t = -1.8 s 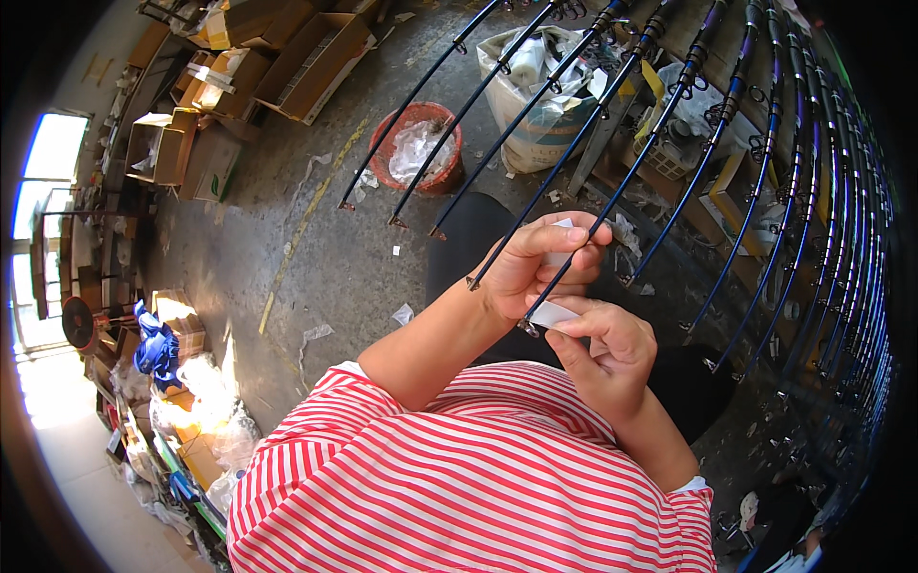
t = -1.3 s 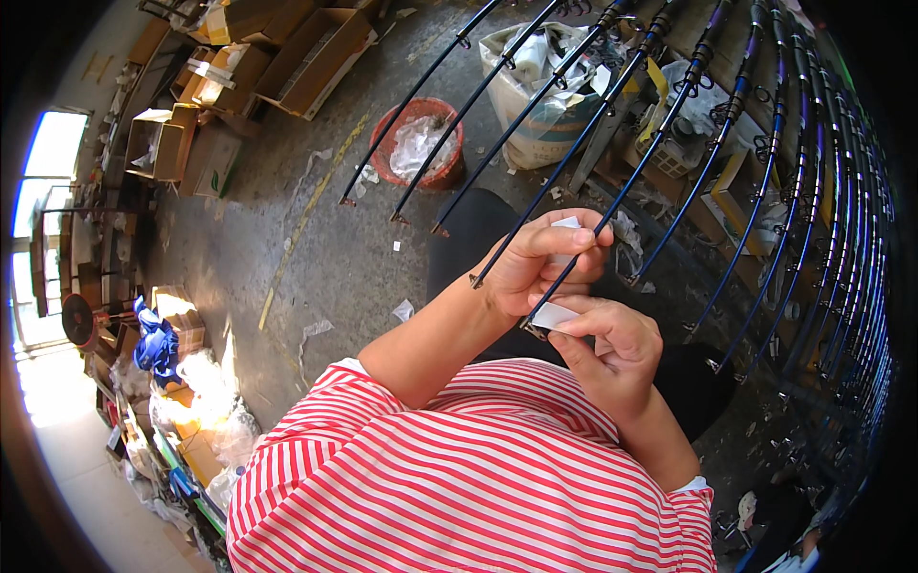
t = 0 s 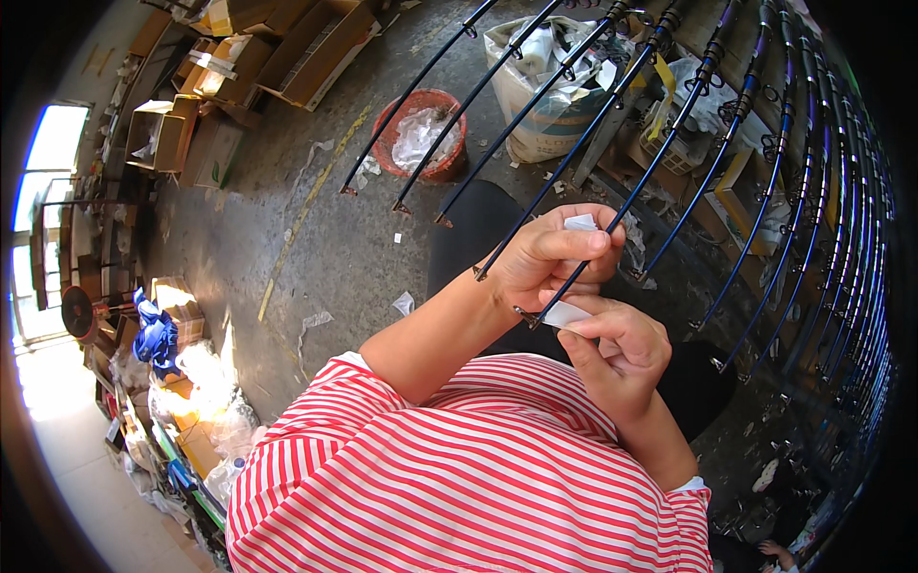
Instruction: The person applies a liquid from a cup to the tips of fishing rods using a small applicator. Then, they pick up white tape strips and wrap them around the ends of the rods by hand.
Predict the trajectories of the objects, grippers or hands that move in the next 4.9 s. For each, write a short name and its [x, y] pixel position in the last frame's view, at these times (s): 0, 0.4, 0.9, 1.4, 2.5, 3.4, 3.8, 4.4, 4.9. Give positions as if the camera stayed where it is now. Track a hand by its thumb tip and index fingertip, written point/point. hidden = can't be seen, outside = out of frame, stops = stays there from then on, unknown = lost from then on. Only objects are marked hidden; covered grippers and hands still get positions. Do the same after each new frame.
folded white strip: [565, 315] [564, 315] [643, 334] [623, 329] [607, 335] [640, 346] [693, 379] [646, 374] [642, 381]
small stack of white strips: [579, 226] [583, 227] [649, 228] [623, 254] [625, 251] [638, 251] [690, 257] [665, 288] [669, 292]
blue fishing rod: [726, 140] [726, 140] [728, 153] [732, 188] [727, 190] [703, 191] [693, 206] stops
blue fishing rod: [776, 165] [776, 165] [776, 165] [776, 165] [776, 165] [776, 165] [773, 236] [760, 257] [758, 259]
left hand: [596, 235]/[609, 237] [602, 234]/[608, 240] [665, 178]/[685, 210] [634, 244]/[660, 260] [641, 258]/[646, 266] [650, 206]/[666, 244] [712, 261]/[727, 273] [673, 300]/[694, 305] [674, 309]/[683, 309]
right hand: [559, 334]/[577, 323] [560, 335]/[576, 324] [635, 353]/[645, 349] [616, 349]/[629, 345] [599, 353]/[616, 347] [626, 364]/[643, 361] [678, 392]/[691, 391] [638, 391]/[652, 384] [632, 396]/[648, 388]

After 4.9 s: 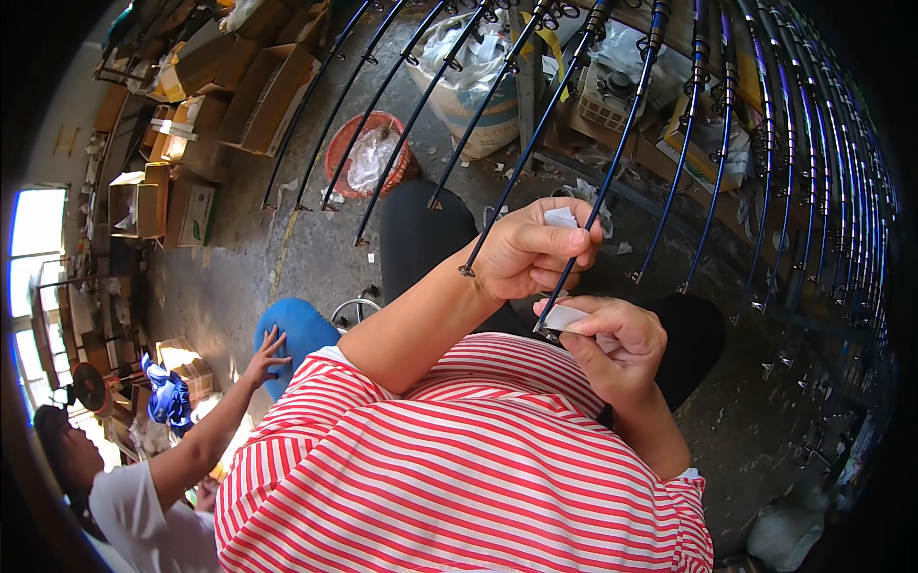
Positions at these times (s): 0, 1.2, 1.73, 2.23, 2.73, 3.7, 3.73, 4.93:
folded white strip: [564, 318] [562, 315] [569, 311] [631, 305] [657, 309] [614, 324] stops
small stack of white strips: [561, 219] [563, 220] [560, 216] [582, 198] [620, 215] [611, 231] stops
blue fishing rod: [621, 143] [619, 144] [619, 145] [623, 125] stops
blue fishing rod: [688, 133] [688, 133] [688, 133] [688, 133] [690, 159] [678, 176] stops
left hand: [570, 234]/[587, 234] [576, 237]/[586, 237] [571, 231]/[590, 231] [591, 152]/[620, 174] [635, 211]/[656, 218] [620, 243]/[632, 246] [620, 243]/[632, 246] [618, 234]/[628, 244]
right hand: [558, 336]/[572, 324] [564, 330]/[572, 324] [565, 330]/[577, 319] [619, 324]/[630, 319] [647, 326]/[658, 321] [613, 337]/[619, 333] [613, 338]/[619, 333] [617, 333]/[625, 326]

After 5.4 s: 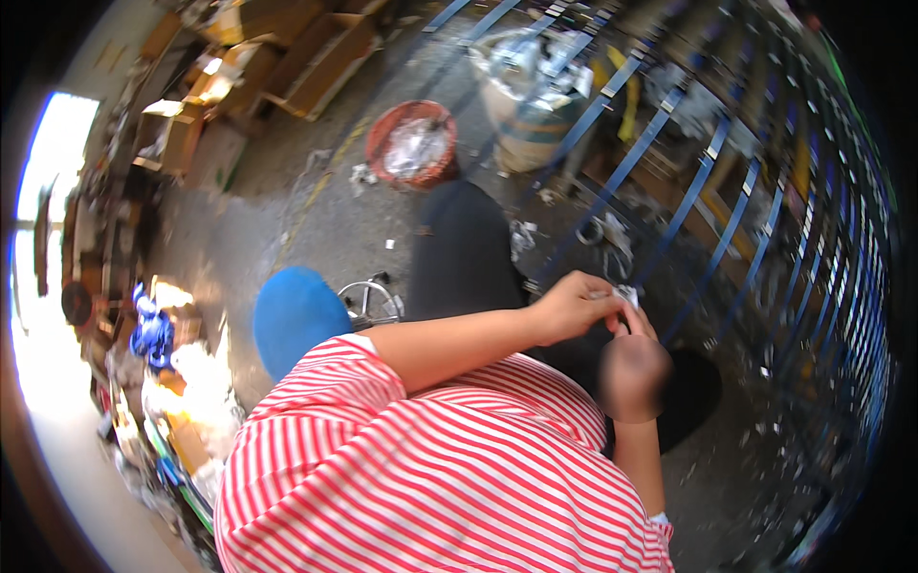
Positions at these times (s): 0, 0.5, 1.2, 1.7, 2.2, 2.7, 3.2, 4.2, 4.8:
folded white strip: [627, 297] hidden hidden hidden [619, 356] [638, 367] [639, 358] [639, 361] [647, 366]
small stack of white strips: hidden hidden [599, 317] [613, 345] hidden hidden hidden hidden hidden
left hand: [624, 301]/[618, 315] [533, 174]/[555, 199] [610, 279]/[636, 310] [626, 291]/[649, 334] [633, 303]/[653, 343] [634, 331]/[627, 353] [629, 361]/[628, 354] [629, 361]/[641, 355] [637, 360]/[643, 355]
right hand: [623, 327]/[627, 306] [606, 317]/[614, 288] [608, 340]/[612, 325] [629, 352]/[641, 342] [631, 365]/[632, 366] [640, 381]/[643, 380] [639, 370]/[652, 358] [641, 367]/[650, 363] [643, 368]/[651, 369]

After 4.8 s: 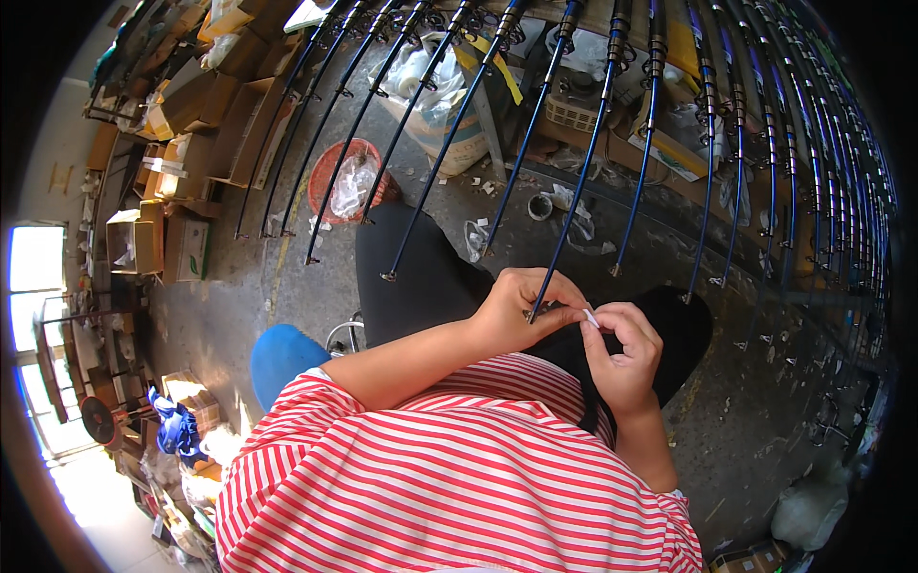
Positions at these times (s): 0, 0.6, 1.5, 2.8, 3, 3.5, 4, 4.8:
folded white strip: [591, 318] [602, 318] [557, 323] [552, 327] [553, 327] [611, 314] [647, 322] [601, 339]
small stack of white strips: hidden [548, 246] [539, 272] [542, 250] [542, 249] [551, 239] [596, 260] [585, 279]
blue fishing rod: [650, 132] [650, 132] [650, 132] [650, 132] [650, 132] [650, 132] [642, 156] [637, 169]
left hand: [578, 315]/[582, 308] [554, 200]/[584, 223] [551, 245]/[593, 237] [554, 252]/[581, 248] [553, 254]/[572, 254] [552, 194]/[585, 210] [610, 232]/[634, 239] [599, 258]/[625, 258]
right hand: [588, 322]/[595, 320] [590, 333]/[603, 325] [556, 333]/[571, 329] [554, 335]/[564, 326] [553, 336]/[562, 328] [601, 323]/[610, 320] [640, 330]/[647, 327] [598, 343]/[607, 340]

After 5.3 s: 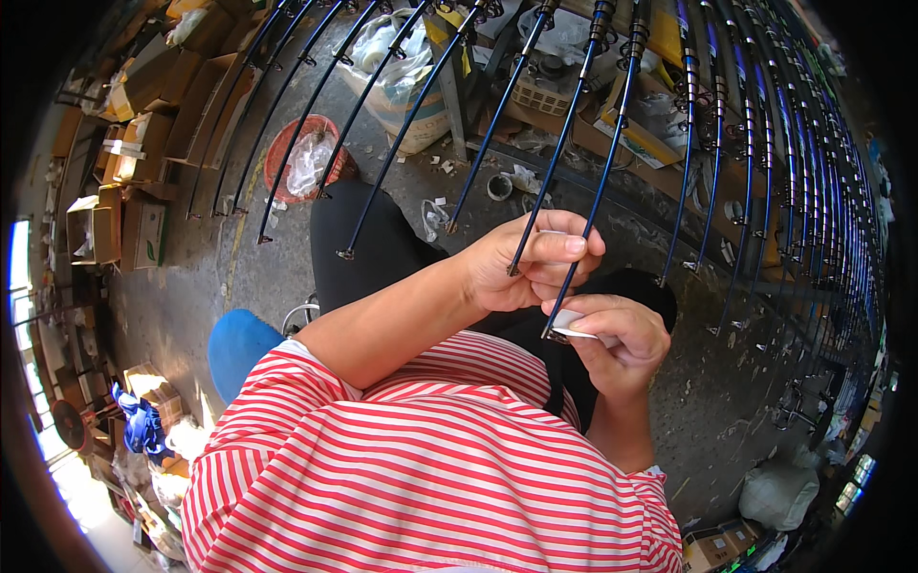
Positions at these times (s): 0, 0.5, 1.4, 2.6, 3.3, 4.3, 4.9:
folded white strip: [569, 324] [571, 320] [656, 331] [634, 340] [631, 343] [690, 305] [665, 330]
small stack of white strips: [551, 236] [558, 233] [641, 230] [626, 289] [628, 267] hidden [656, 288]
blue fishing rod: [614, 146] [616, 150] [614, 166] stops
blue fishing rod: [690, 140] [690, 140] [706, 152] [707, 181] [704, 183] [688, 155] [688, 155]
blue fishing rod: [719, 143] [719, 143] [719, 143] [719, 143] [719, 143] [718, 154] [717, 180]
left hand: [574, 241]/[596, 247] [570, 234]/[588, 246] [662, 199]/[678, 209] [644, 260]/[657, 266] [649, 273]/[648, 272] [686, 202]/[692, 213] [667, 265]/[678, 269]
right hand: [567, 330]/[575, 323] [571, 328]/[581, 321] [650, 342]/[660, 340] [634, 350]/[646, 344] [635, 352]/[644, 343] [683, 314]/[693, 308] [664, 342]/[674, 336]

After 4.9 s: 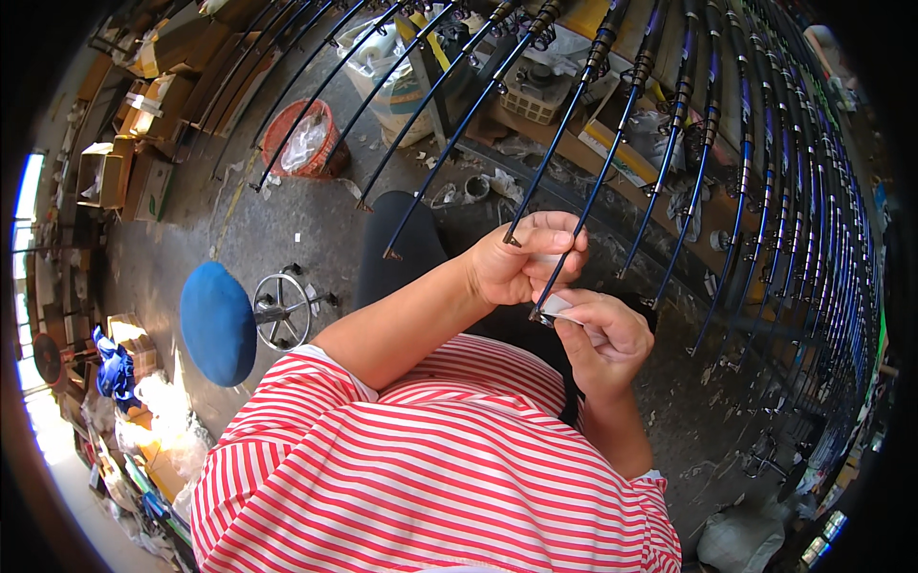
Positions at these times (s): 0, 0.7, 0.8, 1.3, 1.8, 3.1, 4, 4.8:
folded white strip: [555, 305] [551, 304] [551, 304] [550, 306] [551, 307] [625, 327] [595, 334] hidden
small stack of white strips: [548, 258] [549, 235] [549, 235] [550, 234] [555, 233] [583, 228] [589, 260] [593, 263]
blue fishing rod: [673, 140] [673, 140] [673, 140] [673, 140] [673, 140] [673, 140] [668, 178] [664, 186]
left hand: [561, 234]/[576, 241] [558, 237]/[570, 245] [559, 236]/[570, 244] [561, 238]/[571, 247] [565, 241]/[569, 252] [594, 181]/[619, 212] [601, 268]/[625, 266] [607, 276]/[618, 276]
right hand: [555, 320]/[565, 312] [553, 319]/[563, 311] [554, 318]/[564, 310] [552, 319]/[561, 311] [552, 320]/[561, 313] [616, 334]/[624, 333] [594, 344]/[605, 340] unknown

